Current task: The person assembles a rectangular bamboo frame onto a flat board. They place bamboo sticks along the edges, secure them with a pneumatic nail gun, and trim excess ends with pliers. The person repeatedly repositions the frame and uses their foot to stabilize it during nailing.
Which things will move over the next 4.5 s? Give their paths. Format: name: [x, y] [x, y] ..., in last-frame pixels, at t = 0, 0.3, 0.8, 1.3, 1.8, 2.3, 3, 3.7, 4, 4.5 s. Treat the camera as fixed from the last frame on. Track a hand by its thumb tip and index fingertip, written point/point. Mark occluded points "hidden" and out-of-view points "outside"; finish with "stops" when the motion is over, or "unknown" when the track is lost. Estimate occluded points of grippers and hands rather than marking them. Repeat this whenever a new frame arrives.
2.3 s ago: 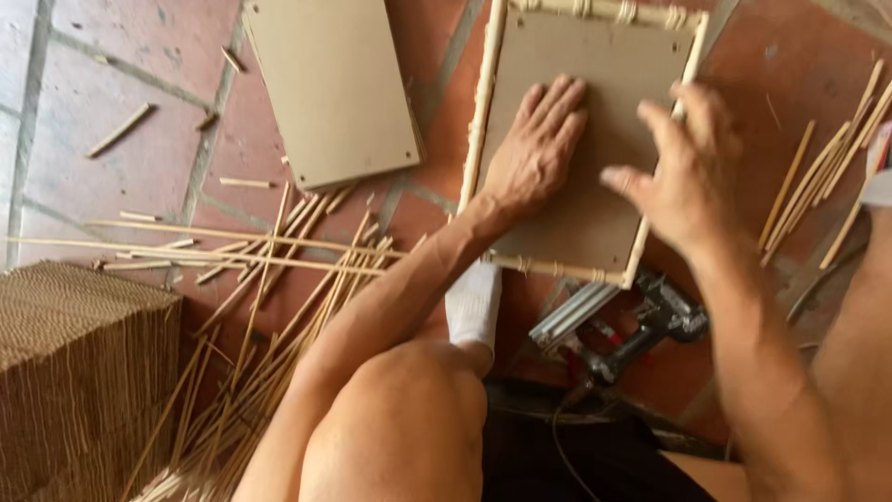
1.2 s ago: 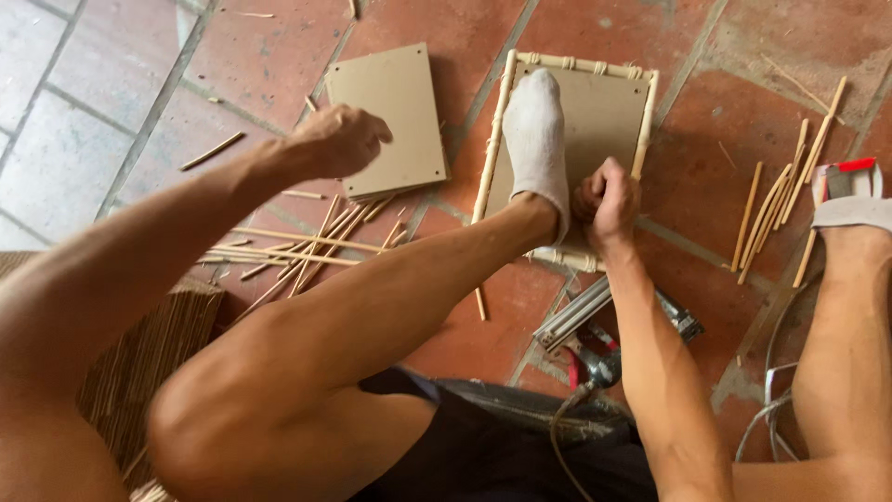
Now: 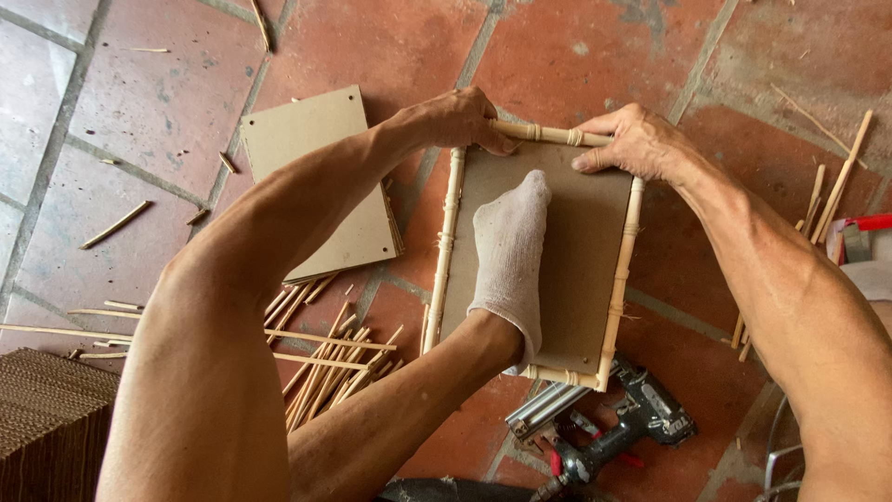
black pneumatic nail gun: [613, 423] [613, 423] [613, 423] [613, 423] [613, 423] [613, 423] [613, 423] [610, 410] [624, 413] [738, 308]
thin bamboo stick: [752, 264] [752, 264] [752, 264] [752, 264] [752, 264] [714, 209] [587, 146] [589, 139] [597, 145] [601, 150]
left hand: [511, 152]/[496, 143] [505, 156]/[496, 145] [499, 162]/[492, 145] [492, 162]/[483, 142] [491, 159]/[486, 135] [525, 156]/[513, 124] [560, 148]/[574, 133] [571, 148]/[592, 132] [581, 146]/[589, 142] [581, 152]/[606, 143]
right hand: [580, 170]/[579, 140] [571, 135]/[573, 116] [494, 107]/[499, 133] [628, 195]/[641, 191] [710, 266]/[721, 257] [711, 264]/[715, 265] [705, 393]/[695, 413] [636, 410]/[632, 403] [635, 413]/[633, 401] [724, 333]/[745, 304]

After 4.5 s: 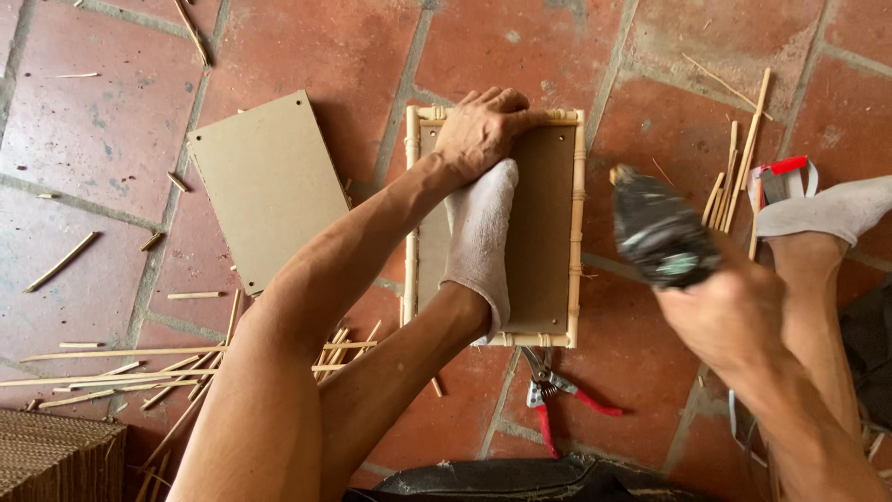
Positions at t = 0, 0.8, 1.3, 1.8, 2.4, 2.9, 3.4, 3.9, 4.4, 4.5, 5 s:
black pneumatic nail gun: [676, 244] [619, 194] [617, 194] [615, 186] [603, 176] [579, 175] [556, 171] [529, 171] [525, 160] [516, 162] [498, 167]
thin bamboo stick: [544, 124] hidden hidden hidden hidden [499, 117] stops
left hand: [526, 127]/[547, 117] [530, 135]/[553, 114] [530, 136]/[551, 113] [532, 139]/[556, 113] [526, 125]/[536, 115] [457, 120]/[475, 109] [458, 124]/[469, 113] [439, 105]/[438, 99] [440, 101]/[442, 99] [437, 101]/[441, 99] [426, 100]/[435, 96]
right hand: [671, 272]/[685, 243] [627, 197]/[616, 177] [638, 216]/[614, 171] [628, 206]/[617, 161] [631, 195]/[602, 160] [614, 178]/[581, 155] [584, 173]/[554, 154] [554, 178]/[522, 160] [546, 169]/[518, 146] [538, 170]/[507, 145] [527, 177]/[493, 147]

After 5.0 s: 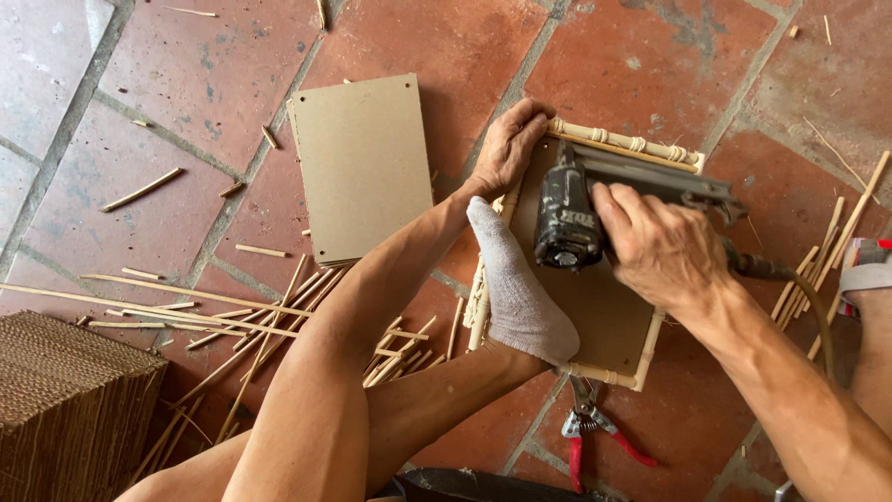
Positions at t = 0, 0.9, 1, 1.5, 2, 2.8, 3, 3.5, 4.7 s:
black pneumatic nail gun: [613, 206] [672, 458] [665, 446] [702, 484] [566, 486] outside outside outside outside
red-handled pruning shears: [585, 421] [585, 421] [585, 421] [585, 421] [585, 421] [620, 475] [626, 484] outside outside
thin bamboo stick: [617, 151] [599, 204] [590, 109] [514, 196] [514, 196] hidden hidden hidden hidden
left hand: [541, 118]/[548, 116] [523, 166]/[531, 155] [499, 123]/[490, 120] [639, 395]/[643, 371] [547, 411]/[562, 384] [515, 494]/[539, 427] [488, 476]/[534, 425] outside/[574, 491] outside
right hand: [634, 221]/[608, 184] [696, 449]/[681, 437] [686, 434]/[673, 424] [731, 501]/[710, 463] [604, 465]/[567, 453] [561, 449]/[579, 421] [610, 454]/[613, 454] outside outside

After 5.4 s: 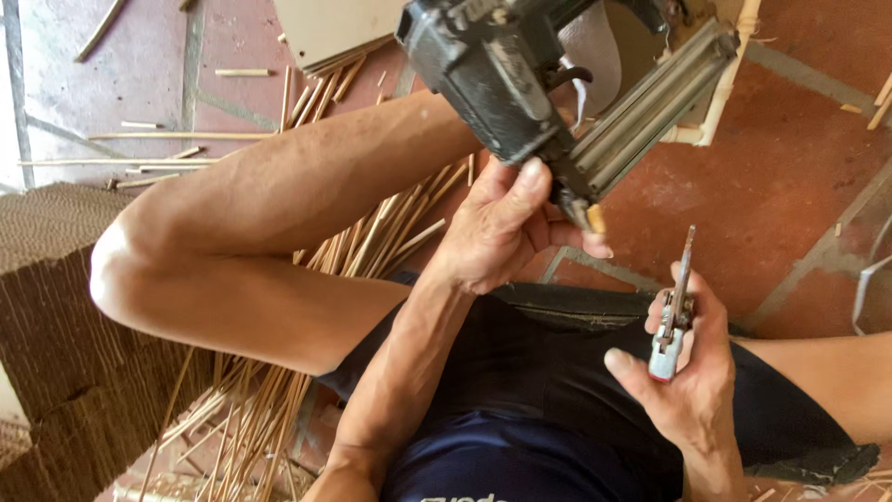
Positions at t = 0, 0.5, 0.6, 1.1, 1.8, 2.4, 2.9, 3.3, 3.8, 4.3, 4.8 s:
black pneumatic nail gun: [557, 91] [599, 64] [594, 48] [591, 49] [598, 63] [590, 66] stops
red-handled pruning shears: [673, 323] [659, 340] [698, 357] [752, 251] [660, 176] [644, 180] [637, 187] [564, 250] [651, 186] [651, 177] [693, 181]
left hand: [536, 173]/[567, 140] [561, 192]/[570, 153] [550, 156]/[571, 133] [501, 78]/[563, 83] [520, 97]/[580, 117] [524, 102]/[576, 122] [517, 108]/[575, 123] [521, 96]/[576, 110] [513, 101]/[575, 119] [513, 106]/[576, 115] [509, 92]/[576, 115]
right hand: [604, 353]/[678, 271] [674, 349]/[688, 283] [708, 362]/[685, 301] [727, 255]/[672, 233] [624, 204]/[610, 224] [605, 205]/[597, 224] [602, 214]/[597, 236] [574, 248]/[578, 276] [615, 211]/[610, 241] [610, 205]/[605, 233] [635, 219]/[630, 234]

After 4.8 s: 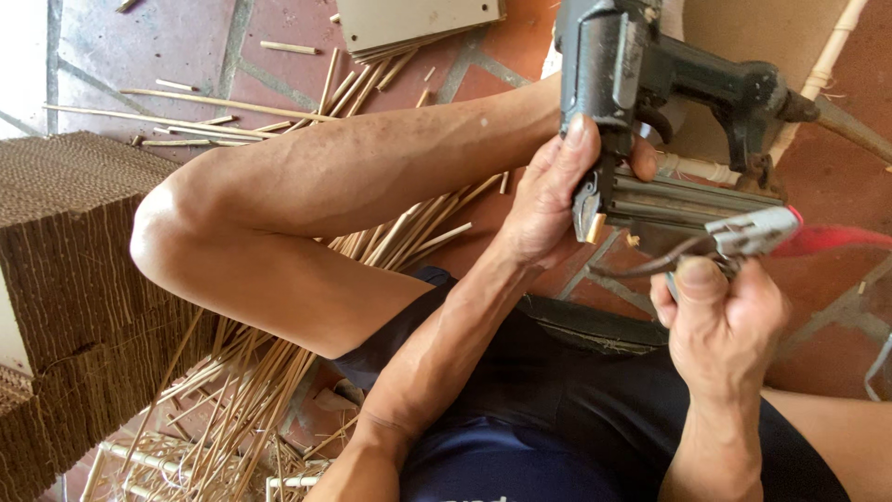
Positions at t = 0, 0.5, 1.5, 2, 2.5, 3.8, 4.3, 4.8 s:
rectangular bamboo frame with board: [732, 49] [732, 49] [732, 49] [732, 49] [732, 49] [732, 49] outside [710, 29]
black pneumatic nail gun: [665, 112] [665, 108] [664, 102] [670, 101] [676, 119] [838, 274] [852, 280] [884, 245]
red-handled pruning shears: [746, 237] [715, 219] [643, 263] [875, 397] [671, 274] [664, 264] stops
left hand: [574, 121]/[635, 152] [583, 124]/[636, 154] [584, 124]/[632, 145] [584, 98]/[651, 138] [623, 167]/[639, 147] outside outside outside
right hand: [683, 267]/[668, 276] [664, 242]/[650, 261] [635, 289]/[650, 303] [813, 350]/[833, 324] [715, 287]/[730, 262] [778, 288]/[826, 234] [792, 274]/[829, 235] outside

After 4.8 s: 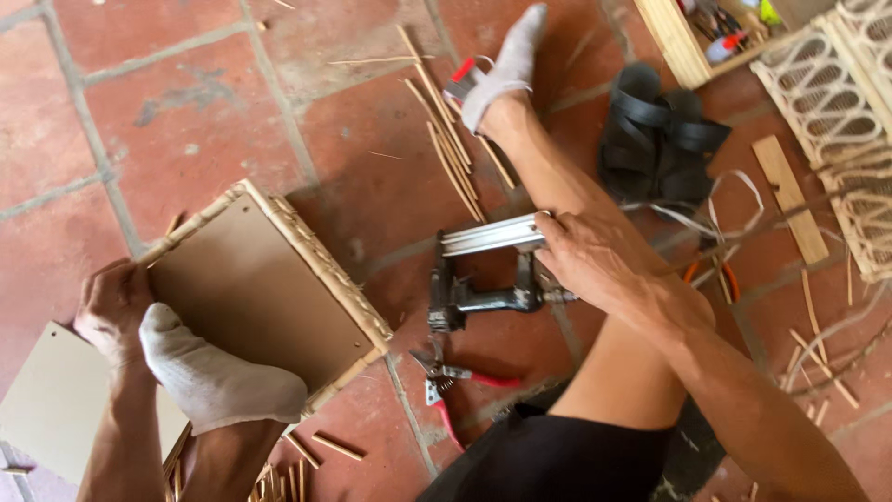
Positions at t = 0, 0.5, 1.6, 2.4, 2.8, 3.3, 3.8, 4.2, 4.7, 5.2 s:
rectangular bamboo frame with board: [262, 304] [263, 307] [249, 278] [249, 278] [249, 278] [249, 278] [294, 273] [296, 269] stops
orange-handled pliers: [712, 262] [712, 262] [407, 335] [284, 138] [280, 145] [292, 144] [190, 175] [264, 144] [262, 155] [230, 161]
left hand: [137, 270]/[134, 269] [143, 273]/[131, 275] [424, 297]/[426, 244] [350, 242]/[302, 223] [354, 247]/[308, 226] [302, 246]/[255, 226] [235, 211]/[210, 213] [220, 223]/[209, 197] stops
right hand: [533, 255]/[533, 220] [750, 269]/[751, 271] [456, 310]/[431, 286] [346, 107]/[294, 90] [336, 104]/[327, 104] [336, 120]/[340, 120] [299, 122]/[289, 126] [321, 113]/[282, 95] [323, 116]/[266, 97] [287, 116]/[293, 120]

